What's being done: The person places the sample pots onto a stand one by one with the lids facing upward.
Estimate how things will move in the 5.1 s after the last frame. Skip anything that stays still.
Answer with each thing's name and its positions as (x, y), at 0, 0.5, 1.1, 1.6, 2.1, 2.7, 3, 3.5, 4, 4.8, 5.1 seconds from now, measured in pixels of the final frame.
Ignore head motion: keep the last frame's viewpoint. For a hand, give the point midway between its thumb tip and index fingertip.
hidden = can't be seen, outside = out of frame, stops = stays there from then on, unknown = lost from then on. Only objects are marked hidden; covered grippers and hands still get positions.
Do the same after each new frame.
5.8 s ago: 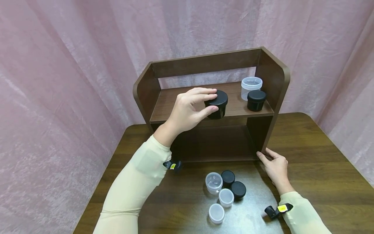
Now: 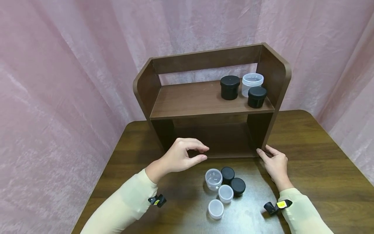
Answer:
small clear sample pot: (216, 209) (216, 209) (216, 209) (216, 209) (211, 205) (199, 193) (195, 186) (195, 184) (196, 183) (194, 173) (194, 167)
left hand: (206, 154) (205, 176) (212, 199) (215, 208) (210, 203) (198, 191) (194, 185) (194, 184) (195, 182) (193, 170) (193, 164)

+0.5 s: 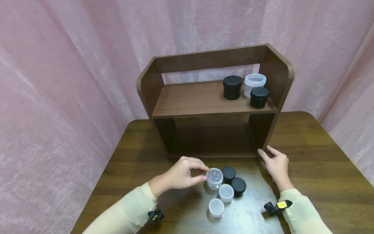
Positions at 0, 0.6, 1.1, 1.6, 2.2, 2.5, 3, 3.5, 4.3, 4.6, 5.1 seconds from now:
small clear sample pot: (216, 208) (216, 208) (217, 208) (211, 203) (200, 191) (196, 185) (196, 183) (197, 182) (196, 172) (196, 166) (205, 161)
left hand: (207, 175) (213, 198) (215, 207) (211, 201) (199, 190) (195, 183) (195, 183) (196, 181) (194, 168) (194, 163) (203, 158)

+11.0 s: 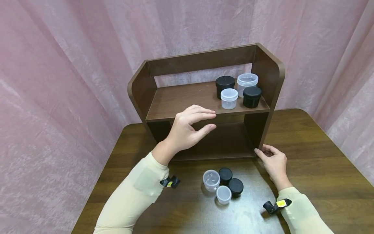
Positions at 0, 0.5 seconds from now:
left hand: (214, 121) (208, 146)

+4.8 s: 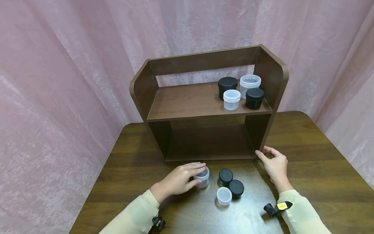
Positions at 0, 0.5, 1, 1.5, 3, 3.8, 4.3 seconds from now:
large clear sample pot: (202, 177) (202, 175) (204, 170) (204, 163) (200, 117) (205, 95) (204, 91)
left hand: (202, 175) (203, 172) (204, 167) (205, 160) (200, 111) (206, 88) (205, 84)

